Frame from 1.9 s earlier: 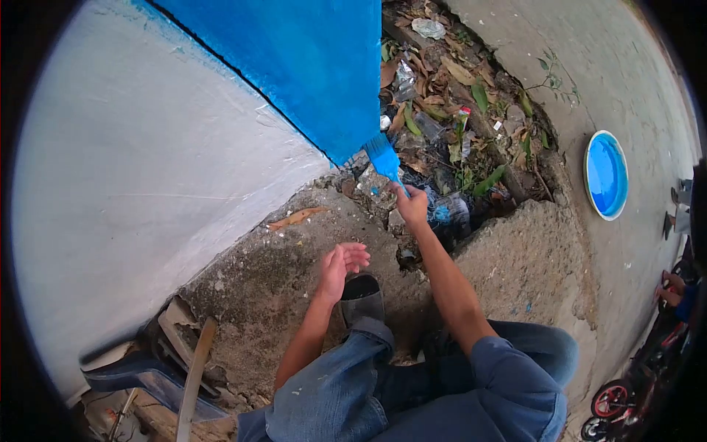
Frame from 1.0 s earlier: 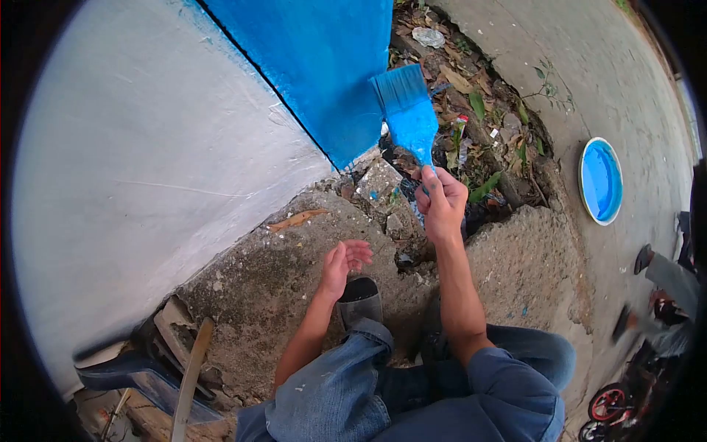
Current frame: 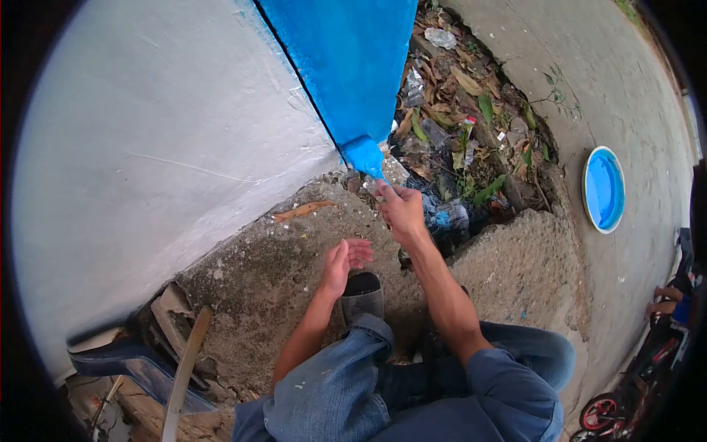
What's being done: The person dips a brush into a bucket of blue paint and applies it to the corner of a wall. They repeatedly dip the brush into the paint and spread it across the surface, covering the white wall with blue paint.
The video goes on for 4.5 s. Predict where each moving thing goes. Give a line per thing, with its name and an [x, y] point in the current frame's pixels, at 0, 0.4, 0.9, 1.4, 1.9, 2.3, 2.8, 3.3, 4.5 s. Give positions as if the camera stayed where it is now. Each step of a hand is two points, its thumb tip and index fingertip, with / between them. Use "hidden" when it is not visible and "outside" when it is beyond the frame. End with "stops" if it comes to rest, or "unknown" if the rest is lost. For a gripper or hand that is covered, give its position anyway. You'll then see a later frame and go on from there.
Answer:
blue paintbrush: [368, 161] [372, 165] [368, 169] [374, 125] [357, 134] [370, 176] [359, 109] [363, 100] outside
left hand: [339, 239]/[366, 243] [337, 235]/[363, 238] [337, 236]/[364, 240] [339, 234]/[366, 239] [340, 234]/[366, 238] [340, 236]/[366, 238] [344, 234]/[370, 237] [341, 233]/[367, 235] [472, 439]/[503, 339]
right hand: [381, 183]/[376, 196] [381, 201]/[374, 207] [377, 194]/[373, 202] [405, 187]/[390, 194] [372, 185]/[370, 186] [381, 200]/[381, 209] [393, 172]/[376, 174] [382, 174]/[377, 169] [585, 76]/[532, 73]

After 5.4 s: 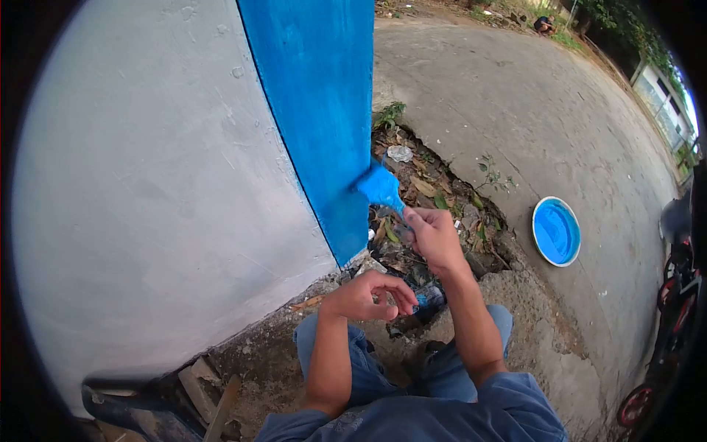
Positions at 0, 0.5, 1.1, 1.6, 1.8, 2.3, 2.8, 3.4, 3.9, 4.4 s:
blue paintbrush: [382, 189] [381, 166] [371, 219] [405, 128] [379, 185] [374, 240] [393, 149] [368, 246] [377, 225] [380, 214]
left hand: [397, 314]/[413, 302] [397, 310]/[412, 295] [373, 257]/[389, 260] [357, 271]/[386, 260] [352, 272]/[383, 259] unknown
right hand: [407, 211]/[399, 226] [408, 208]/[395, 215] [391, 234]/[390, 250] [439, 185]/[419, 188] [401, 221]/[390, 227] [393, 256]/[391, 267] [429, 202]/[408, 208] [380, 268]/[375, 278] [389, 241]/[387, 257] [402, 241]/[394, 248]

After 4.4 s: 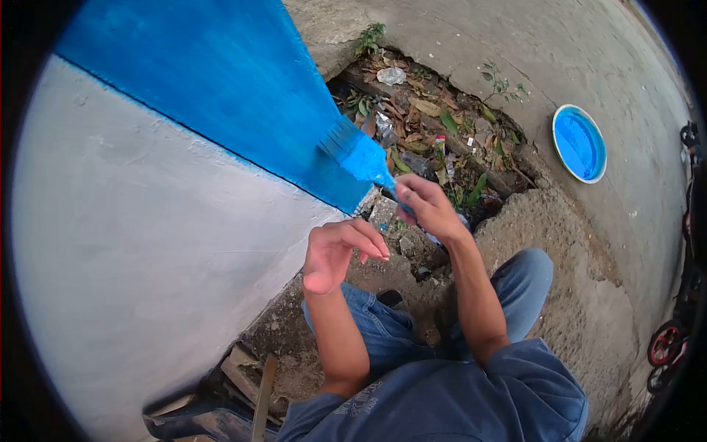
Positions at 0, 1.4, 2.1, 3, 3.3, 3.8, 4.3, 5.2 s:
blue paintbrush: [363, 159] [389, 132] [394, 193] [365, 178] [377, 201] [335, 186] [338, 201] [291, 151]
left hand: [296, 293]/[374, 251] [390, 334]/[431, 272] [413, 331]/[439, 274] [437, 314]/[447, 269] [457, 251]/[458, 245] [314, 337]/[393, 316] [247, 356]/[321, 357] [221, 300]/[283, 305]
right hand: [399, 188]/[391, 196] [418, 156]/[413, 160] [404, 198]/[415, 202] [383, 200]/[383, 199] [387, 224]/[388, 232] [371, 212]/[373, 223] [360, 229]/[361, 226] [352, 195]/[339, 199]

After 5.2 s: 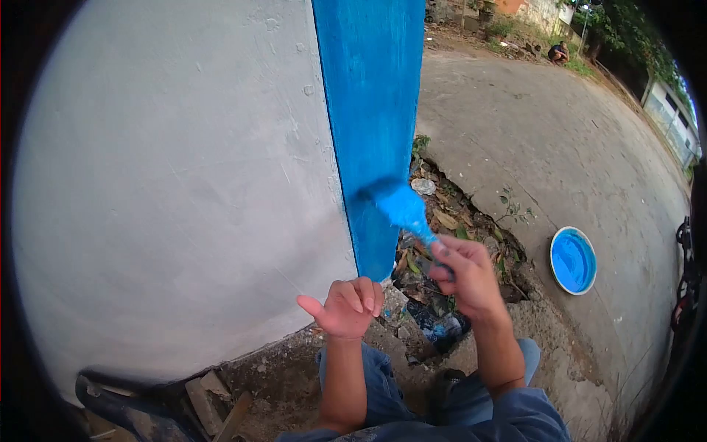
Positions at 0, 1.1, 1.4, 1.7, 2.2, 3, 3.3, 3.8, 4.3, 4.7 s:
blue paintbrush: [404, 210] [390, 270] [402, 222] [431, 174] [396, 273] [461, 42] outside [433, 196] outside [416, 38]
left hand: [291, 300]/[355, 313] [296, 300]/[362, 316] [298, 300]/[363, 315] [300, 298]/[366, 313] [304, 298]/[370, 315] [305, 296]/[370, 312] [309, 292]/[375, 305] [317, 289]/[382, 303] [329, 274]/[391, 287] [320, 281]/[380, 297]
right hand: [435, 244]/[422, 247] [405, 285]/[399, 294] [424, 247]/[414, 259] [459, 228]/[441, 233] [414, 293]/[412, 297] [542, 71]/[541, 67] [536, 6]/outside [492, 214]/[493, 194] outside [513, 108]/[496, 65]

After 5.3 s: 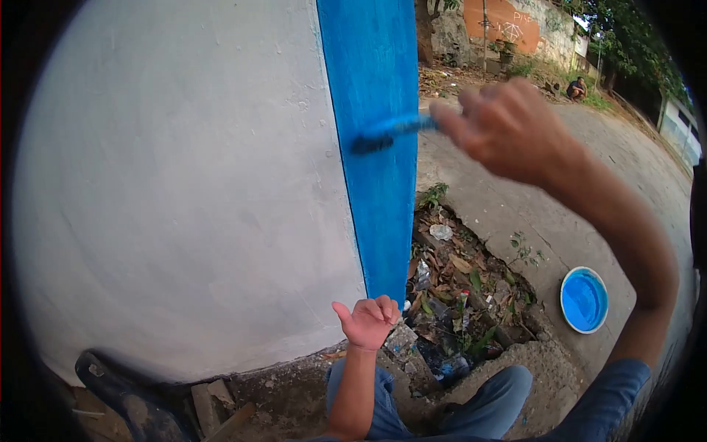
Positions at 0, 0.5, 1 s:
blue paintbrush: [398, 129] [383, 50] [404, 242]
right hand: [461, 120]/[471, 116] [458, 87]/[447, 64] [451, 255]/[455, 245]

